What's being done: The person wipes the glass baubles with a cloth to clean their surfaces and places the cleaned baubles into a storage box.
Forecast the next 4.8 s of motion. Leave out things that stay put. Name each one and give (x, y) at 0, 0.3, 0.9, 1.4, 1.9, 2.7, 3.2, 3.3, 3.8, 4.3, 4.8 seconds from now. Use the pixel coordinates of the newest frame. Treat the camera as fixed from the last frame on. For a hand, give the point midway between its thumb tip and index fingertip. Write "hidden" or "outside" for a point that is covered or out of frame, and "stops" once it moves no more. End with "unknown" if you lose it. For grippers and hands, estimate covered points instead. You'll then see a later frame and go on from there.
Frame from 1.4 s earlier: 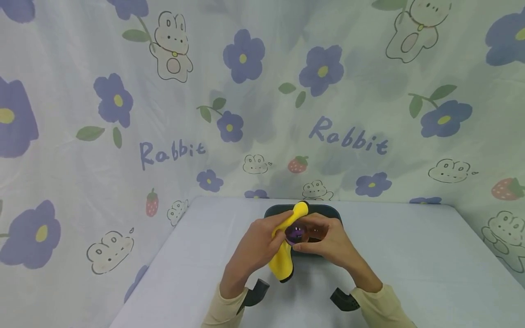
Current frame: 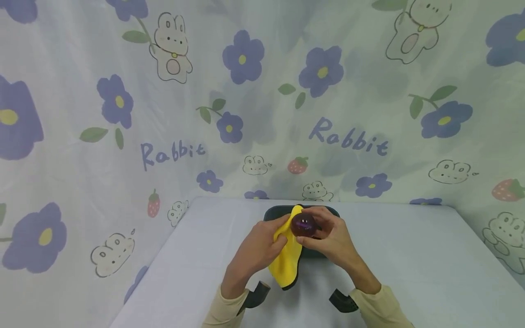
purple glass bauble: (304, 226) (304, 225) (303, 220) (304, 222) (299, 229) (295, 235) (299, 227) (300, 225) (308, 218) (304, 224) (298, 231)
right hand: (291, 227) (292, 227) (296, 222) (295, 224) (288, 230) (285, 236) (291, 230) (292, 228) (300, 219) (294, 223) (288, 232)

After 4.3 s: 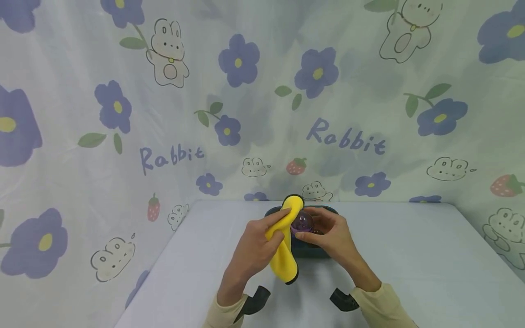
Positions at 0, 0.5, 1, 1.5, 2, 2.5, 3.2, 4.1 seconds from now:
purple glass bauble: (302, 224) (296, 231) (297, 229) (308, 216) (308, 218) (298, 229) (293, 234) (303, 219)
right hand: (292, 223) (287, 232) (289, 230) (301, 218) (300, 217) (287, 230) (285, 234) (297, 221)

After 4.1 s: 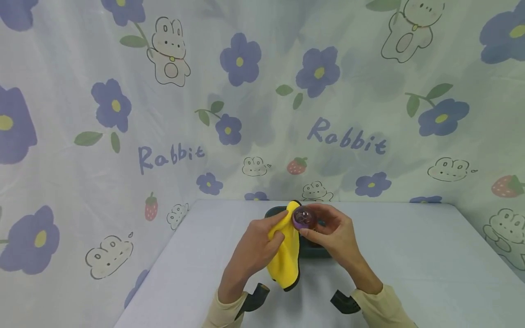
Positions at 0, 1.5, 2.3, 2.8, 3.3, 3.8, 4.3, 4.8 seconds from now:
purple glass bauble: (304, 219) (289, 238) (301, 220) (304, 210) (292, 214) (280, 221) (276, 226) (277, 230)
yellow cloth with dark trim: (285, 249) (275, 250) (276, 251) (270, 269) (247, 289) (244, 294) stops
left hand: (276, 223) (271, 223) (265, 223) (246, 241) (220, 268) (215, 277) (212, 282) (213, 281)
right hand: (298, 221) (281, 239) (293, 223) (297, 211) (285, 216) (273, 222) (269, 227) (267, 232)

